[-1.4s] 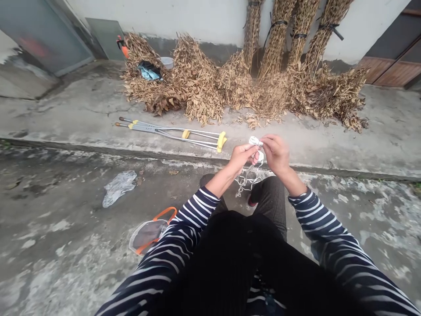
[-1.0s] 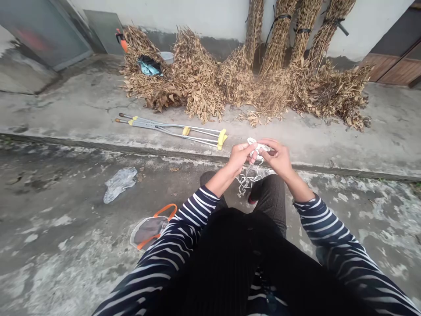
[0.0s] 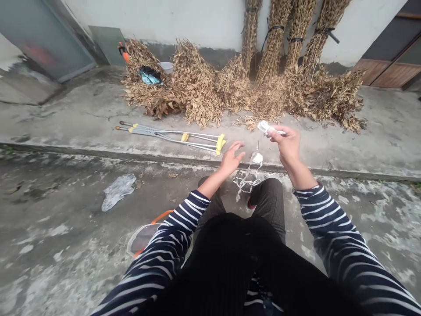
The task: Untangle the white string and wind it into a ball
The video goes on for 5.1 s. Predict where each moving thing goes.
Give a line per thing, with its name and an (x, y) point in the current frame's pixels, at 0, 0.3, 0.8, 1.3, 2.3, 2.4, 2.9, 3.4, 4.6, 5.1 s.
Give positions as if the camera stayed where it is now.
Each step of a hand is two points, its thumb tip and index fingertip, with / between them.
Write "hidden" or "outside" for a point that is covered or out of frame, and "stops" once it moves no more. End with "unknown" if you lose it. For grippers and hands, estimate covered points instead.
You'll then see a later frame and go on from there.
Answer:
white string bundle: (266, 129) (263, 128) (265, 125) (267, 131) (264, 135) (262, 137) (265, 131) (257, 133) (250, 153) (247, 163)
left hand: (247, 152)/(247, 146) (266, 140)/(267, 135) (268, 154)/(266, 152) (256, 158)/(254, 161) (260, 156)/(256, 160) (257, 159)/(254, 163) (251, 172)/(247, 173) (256, 144)/(256, 137) (248, 127)/(250, 128) (236, 123)/(239, 123)

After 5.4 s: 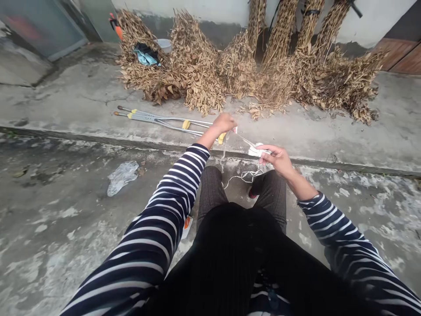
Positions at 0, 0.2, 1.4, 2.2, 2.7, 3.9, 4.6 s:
white string bundle: (257, 151) (257, 148) (270, 126) (267, 130) (263, 134) (257, 148) (262, 148)
left hand: (241, 123)/(238, 125) (235, 129)/(236, 128) (264, 139)/(266, 138) (264, 135)/(265, 135) (265, 140)/(265, 138) (257, 129)/(260, 132) (235, 137)/(233, 137)
right hand: (259, 154)/(256, 149) (260, 151)/(257, 146) (270, 129)/(271, 125) (267, 132)/(268, 128) (266, 134)/(264, 132) (264, 151)/(259, 148) (264, 150)/(262, 145)

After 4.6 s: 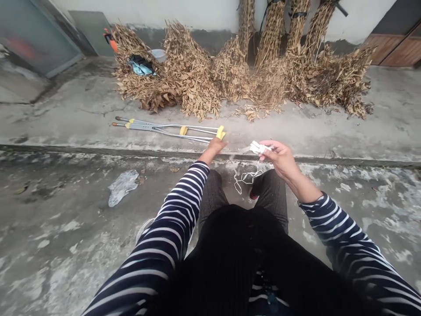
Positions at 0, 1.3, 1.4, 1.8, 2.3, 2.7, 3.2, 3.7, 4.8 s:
white string bundle: (259, 148) (251, 152) (251, 156) (256, 152) (252, 148) (255, 144) (252, 150) (254, 153) (251, 149)
left hand: (232, 139)/(230, 139) (250, 137)/(252, 140) (248, 131)/(250, 133) (238, 136)/(237, 136) (253, 152)/(255, 148) (258, 155)/(256, 160) (257, 144)/(255, 149) (245, 142)/(246, 142) (251, 150)/(250, 155)
right hand: (260, 150)/(258, 146) (256, 154)/(252, 153) (254, 157)/(252, 150) (256, 154)/(254, 149) (252, 147)/(252, 144) (261, 143)/(256, 141) (257, 153)/(253, 152) (256, 156)/(254, 150) (256, 146)/(251, 147)

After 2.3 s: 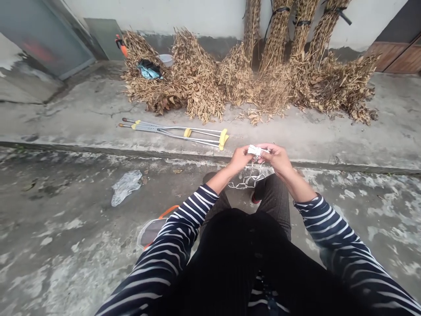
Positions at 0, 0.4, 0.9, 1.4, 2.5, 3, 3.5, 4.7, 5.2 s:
white string bundle: (255, 151) (259, 148) (256, 154) (257, 157) (254, 153) (255, 155) (255, 142) (254, 157) (253, 161)
left hand: (256, 156)/(258, 152) (261, 159)/(259, 163) (260, 147)/(258, 153) (248, 145)/(249, 145) (255, 154)/(253, 158) (252, 137)/(250, 141) (259, 152)/(260, 145) (246, 129)/(247, 133) (243, 143)/(243, 142)
right hand: (256, 151)/(255, 147) (264, 147)/(260, 145) (260, 156)/(256, 155) (259, 159)/(258, 153) (259, 149)/(255, 150) (257, 157)/(255, 145) (256, 143)/(256, 140) (259, 155)/(253, 148) (255, 160)/(252, 159)

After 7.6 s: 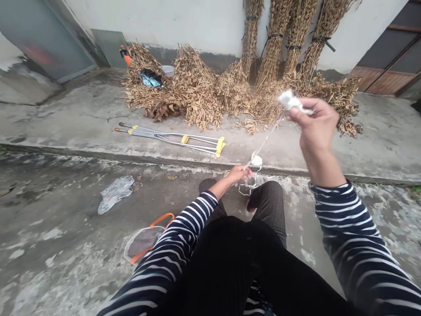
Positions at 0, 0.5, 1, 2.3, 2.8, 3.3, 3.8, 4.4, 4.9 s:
white string bundle: (290, 102) (264, 134) (265, 138) (265, 135) (265, 138) (262, 141) (260, 141) (261, 139) (263, 136)
left hand: (249, 173)/(251, 175) (256, 147)/(255, 135) (258, 149)/(257, 148) (256, 154)/(256, 161) (254, 160)/(255, 164) (262, 150)/(259, 151) (262, 158)/(260, 158) (260, 150)/(259, 149) (256, 147)/(255, 148)
right hand: (288, 107)/(295, 102) (262, 138)/(268, 134) (263, 142)/(269, 138) (262, 139)/(268, 137) (266, 142)/(269, 137) (260, 143)/(264, 141) (260, 143)/(263, 141) (260, 142)/(264, 139) (262, 139)/(265, 137)

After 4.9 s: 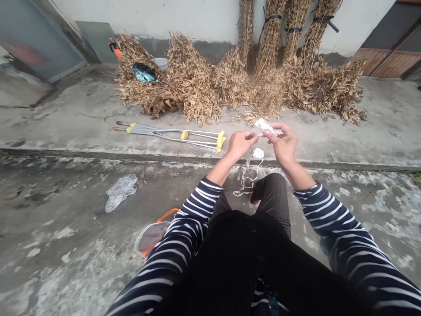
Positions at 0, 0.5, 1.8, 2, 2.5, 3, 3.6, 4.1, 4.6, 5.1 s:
white string bundle: (264, 127) (266, 125) (263, 128) (262, 128) (262, 133) (258, 153) (259, 170) (260, 144) (258, 157) (264, 151)
left hand: (258, 139)/(256, 141) (264, 141)/(262, 142) (263, 135)/(261, 136) (259, 136)/(259, 138) (262, 148)/(258, 150) (254, 142)/(254, 148) (238, 128)/(238, 131) (266, 155)/(264, 155) (254, 152)/(250, 160) (258, 163)/(255, 161)
right hand: (263, 130)/(267, 128) (266, 128)/(268, 125) (265, 130)/(265, 129) (263, 130)/(263, 129) (265, 134)/(264, 132) (267, 152)/(262, 151) (263, 173)/(259, 162) (260, 145)/(261, 142) (265, 159)/(260, 158) (267, 153)/(270, 147)

